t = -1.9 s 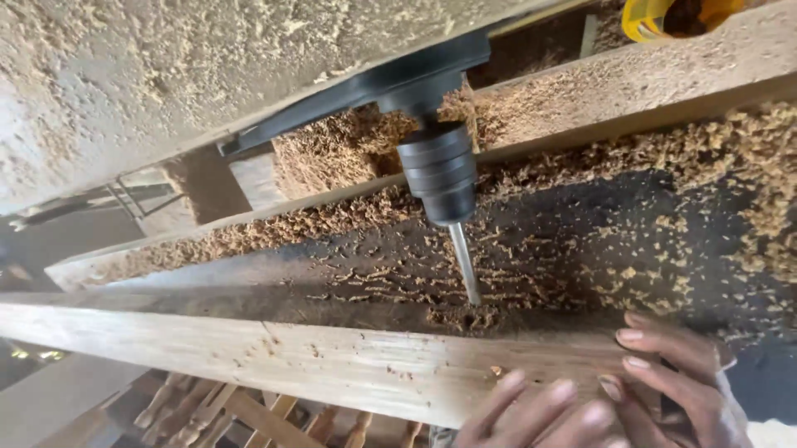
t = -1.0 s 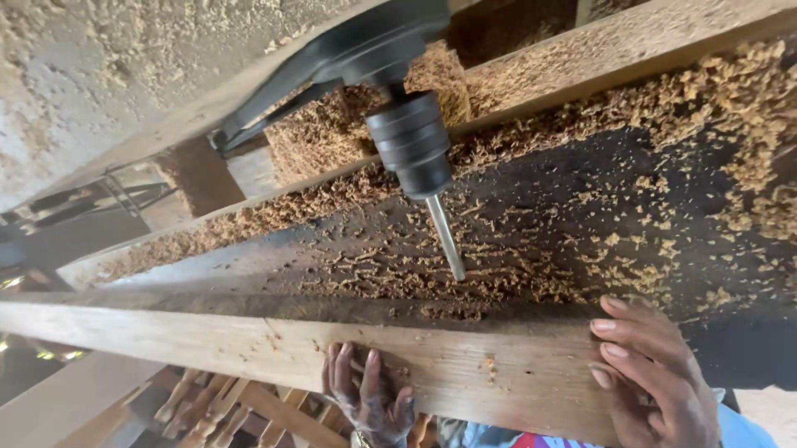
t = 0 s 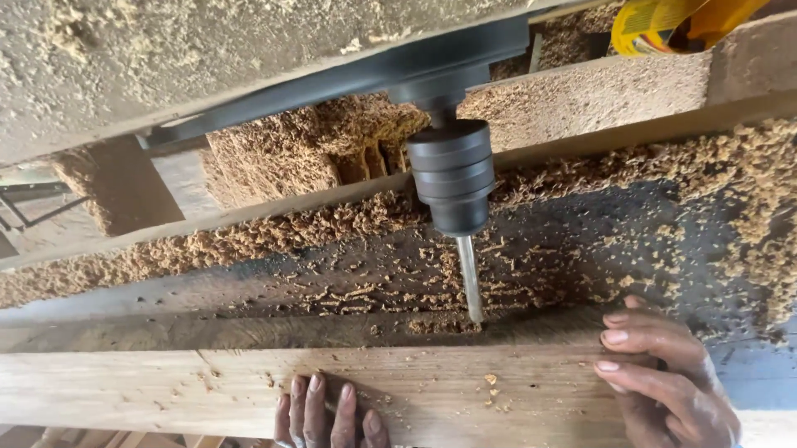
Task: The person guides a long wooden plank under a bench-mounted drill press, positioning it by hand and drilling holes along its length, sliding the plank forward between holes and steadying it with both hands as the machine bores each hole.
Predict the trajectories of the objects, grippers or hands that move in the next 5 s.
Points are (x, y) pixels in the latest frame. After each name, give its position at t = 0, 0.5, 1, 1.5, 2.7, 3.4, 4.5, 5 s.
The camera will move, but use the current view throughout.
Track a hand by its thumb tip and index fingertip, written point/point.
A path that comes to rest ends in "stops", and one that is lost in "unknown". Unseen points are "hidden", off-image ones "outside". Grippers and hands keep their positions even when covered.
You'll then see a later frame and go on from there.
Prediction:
long wooden plank: (311, 380) (310, 378) (314, 374) (312, 376) outside outside outside outside
left hand: (369, 418)/(346, 386) (372, 416)/(360, 396) (368, 412)/(352, 391) (362, 404)/(337, 379) (345, 427)/(343, 400) (344, 428)/(342, 402) (336, 423)/(335, 399) (336, 420)/(334, 398)
right hand: (595, 364)/(602, 364) (604, 364)/(605, 363) (603, 360)/(606, 361) (598, 357)/(605, 354) outside outside outside/(654, 438) outside/(662, 429)

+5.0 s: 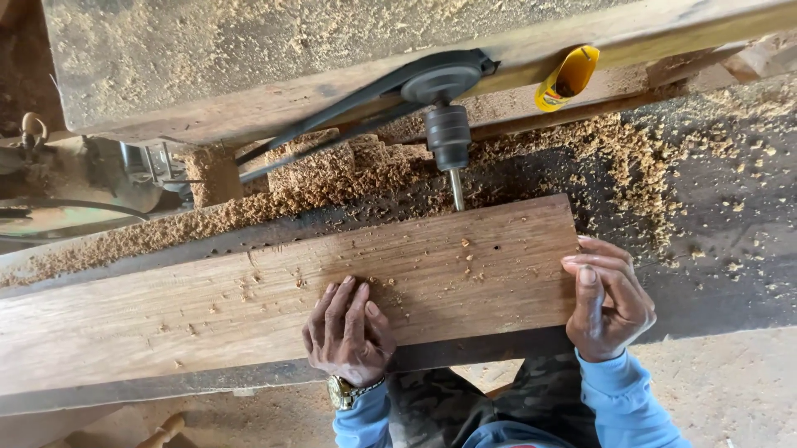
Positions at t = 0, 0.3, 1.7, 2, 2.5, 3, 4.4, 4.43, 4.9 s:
long wooden plank: (284, 302) (279, 304) (234, 364) (237, 360) (240, 357) (247, 335) (264, 336) (265, 327) (243, 367)
left hand: (363, 299)/(362, 283) (363, 298)/(361, 282) (378, 324)/(369, 308) (379, 333)/(373, 319) (369, 325)/(366, 311) (365, 312)/(363, 300) (362, 306)/(363, 294) (361, 305)/(363, 294) (379, 324)/(374, 313)
right hand: (590, 263)/(572, 263) (591, 259)/(574, 260) (555, 221)/(566, 199) (553, 228)/(569, 211) (592, 290)/(597, 258) (616, 259)/(596, 252) (620, 251)/(598, 247) (619, 251)/(597, 247) (565, 229)/(578, 197)

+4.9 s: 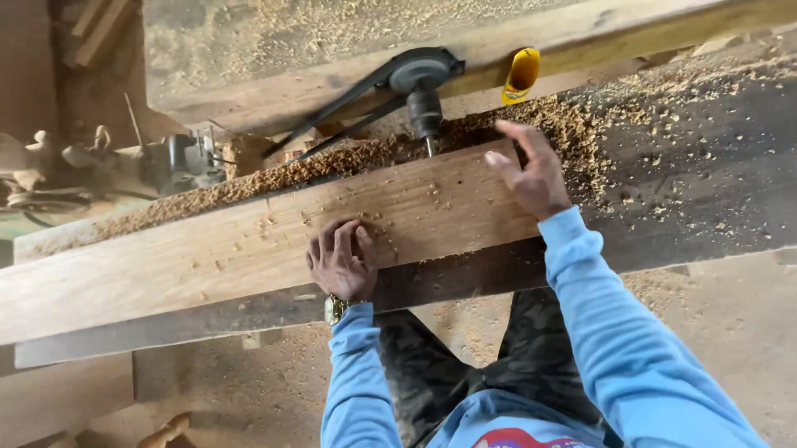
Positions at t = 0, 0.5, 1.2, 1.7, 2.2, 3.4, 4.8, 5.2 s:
long wooden plank: (261, 246) (271, 252) (270, 226) (304, 203) (295, 203) (310, 214) (327, 225) (340, 237)
left hand: (361, 229)/(357, 223) (363, 244)/(360, 238) (347, 224)/(347, 220) (345, 228)/(346, 226) (344, 227)/(343, 223) (399, 234)/(357, 209) (447, 276)/(427, 253) (323, 281)/(285, 281)
right hand: (493, 159)/(499, 135) (492, 189)/(500, 169) (522, 178)/(513, 176) (525, 170)/(515, 181) (515, 160)/(514, 160) (494, 206)/(497, 187) (490, 252)/(493, 233) (492, 244)/(496, 228)

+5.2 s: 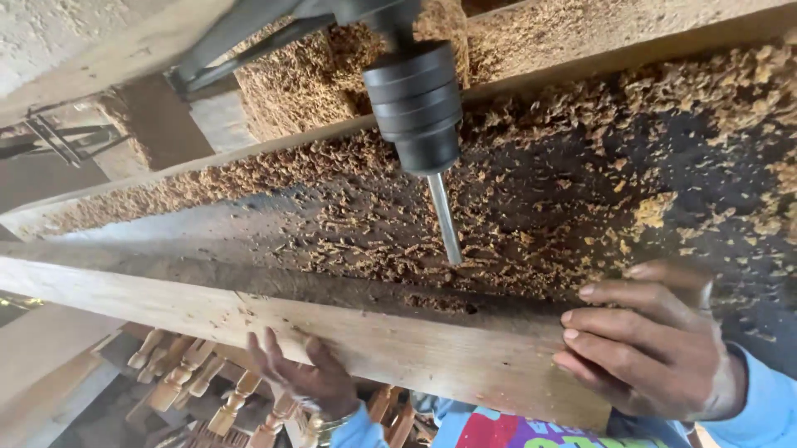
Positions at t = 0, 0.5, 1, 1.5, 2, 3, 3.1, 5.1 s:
long wooden plank: (305, 321) (306, 319) (315, 317) (327, 320) (339, 382) (308, 331) (310, 327) (453, 322)
left hand: (310, 338)/(271, 329) (333, 360)/(341, 336) (340, 359)/(351, 324) (394, 382)/(417, 342) (400, 419)/(410, 365) (387, 395)/(406, 346) (391, 392)/(410, 345) unknown
right hand: (559, 354)/(574, 338) (561, 364)/(561, 336) (569, 366)/(569, 336) (575, 370)/(579, 343) outside/(600, 436) (593, 402)/(580, 385) (591, 396)/(579, 383) (594, 356)/(629, 342)

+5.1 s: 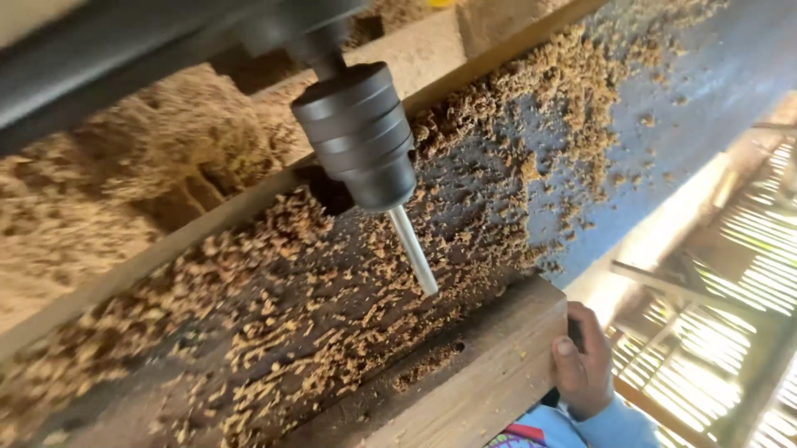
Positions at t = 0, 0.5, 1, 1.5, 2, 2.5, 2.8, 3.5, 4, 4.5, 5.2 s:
long wooden plank: (436, 398) (369, 426) outside outside outside outside outside outside outside outside outside
right hand: (564, 335)/(557, 308) (571, 346)/(579, 304) (562, 334)/(579, 297) (555, 342)/(579, 305) (561, 308)/(580, 290) (565, 316)/(587, 298) (570, 311)/(589, 299) (555, 340)/(580, 293) outside/(586, 377) (584, 407)/(536, 382) (599, 406)/(552, 386)

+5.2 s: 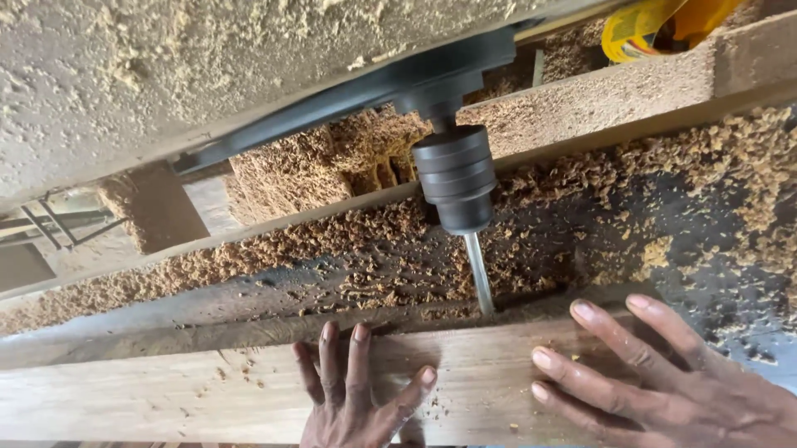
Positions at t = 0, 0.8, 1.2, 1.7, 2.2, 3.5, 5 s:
long wooden plank: (324, 383) (330, 375) (326, 373) (332, 368) (327, 359) (307, 364) (357, 353)
left hand: (434, 423)/(429, 368) (438, 414)/(435, 361) (449, 440)/(432, 357) (447, 424)/(435, 343) (453, 427)/(427, 332) (448, 434)/(415, 334) (422, 381)/(423, 355)
right hand: outside/(540, 394) outside/(552, 389) outside/(557, 382) outside/(552, 374) outside/(552, 362) (634, 274)/(647, 245) (621, 329)/(624, 319)

